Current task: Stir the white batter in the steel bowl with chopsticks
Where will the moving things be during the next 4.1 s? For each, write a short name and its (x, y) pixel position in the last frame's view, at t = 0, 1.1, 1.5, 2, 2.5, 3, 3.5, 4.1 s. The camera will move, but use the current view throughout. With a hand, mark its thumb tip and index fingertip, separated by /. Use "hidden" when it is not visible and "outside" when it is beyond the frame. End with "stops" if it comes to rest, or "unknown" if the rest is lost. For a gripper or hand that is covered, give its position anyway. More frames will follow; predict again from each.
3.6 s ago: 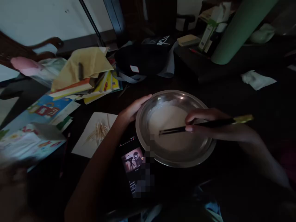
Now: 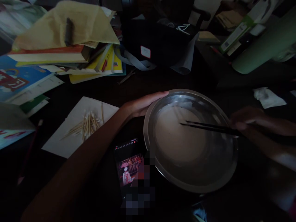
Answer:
black chopsticks with gold ends: (238, 133) (236, 132) (231, 141) (234, 144) (240, 144) (246, 143) (244, 130) (249, 133)
right hand: (235, 128)/(232, 130) (226, 128)/(223, 130) (217, 138)/(214, 137) (222, 143)/(221, 146) unknown

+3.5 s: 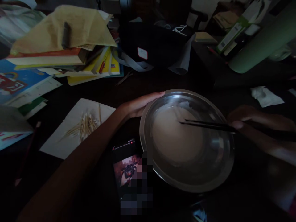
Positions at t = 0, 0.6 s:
right hand: (232, 125)/(228, 128) (240, 123)/(241, 130)

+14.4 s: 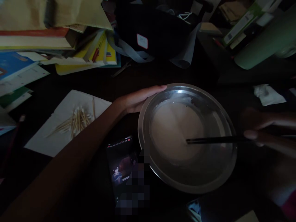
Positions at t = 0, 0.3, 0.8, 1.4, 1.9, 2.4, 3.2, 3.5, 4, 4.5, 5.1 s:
black chopsticks with gold ends: (247, 139) (242, 126) (245, 125) (264, 134) (258, 133) (258, 134) (261, 138) (263, 139) (260, 143) (258, 144) (247, 148)
right hand: (239, 131)/(245, 133) (231, 124)/(234, 124) (226, 122)/(228, 124) (243, 132)/(247, 135) (241, 132)/(242, 133) (240, 132)/(242, 136) unknown

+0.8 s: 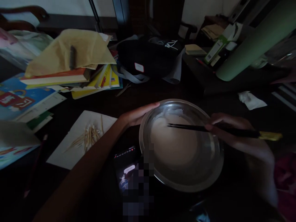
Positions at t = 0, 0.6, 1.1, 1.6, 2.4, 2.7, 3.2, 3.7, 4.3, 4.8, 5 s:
black chopsticks with gold ends: (222, 131) (237, 137) (233, 136) (233, 138) (235, 140) (236, 141) (234, 144) (233, 145) (225, 149) (223, 149) (224, 136)
right hand: (208, 129)/(211, 130) (222, 136)/(226, 139) (221, 136)/(223, 137) (220, 136)/(222, 140) unknown

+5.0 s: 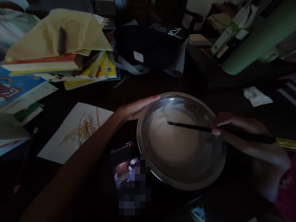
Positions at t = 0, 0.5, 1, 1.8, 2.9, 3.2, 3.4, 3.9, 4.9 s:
black chopsticks with gold ends: (228, 133) (230, 134) (232, 132) (226, 144) (227, 132) (224, 145) (231, 134) (235, 139) (235, 141)
right hand: (214, 132)/(214, 129) (220, 132)/(221, 132) (221, 130)/(220, 131) (212, 147)/(213, 147) (215, 131)/(215, 130) (213, 147)/(213, 146) (222, 131)/(221, 132) (226, 135)/(225, 138) (226, 139)/(224, 141)

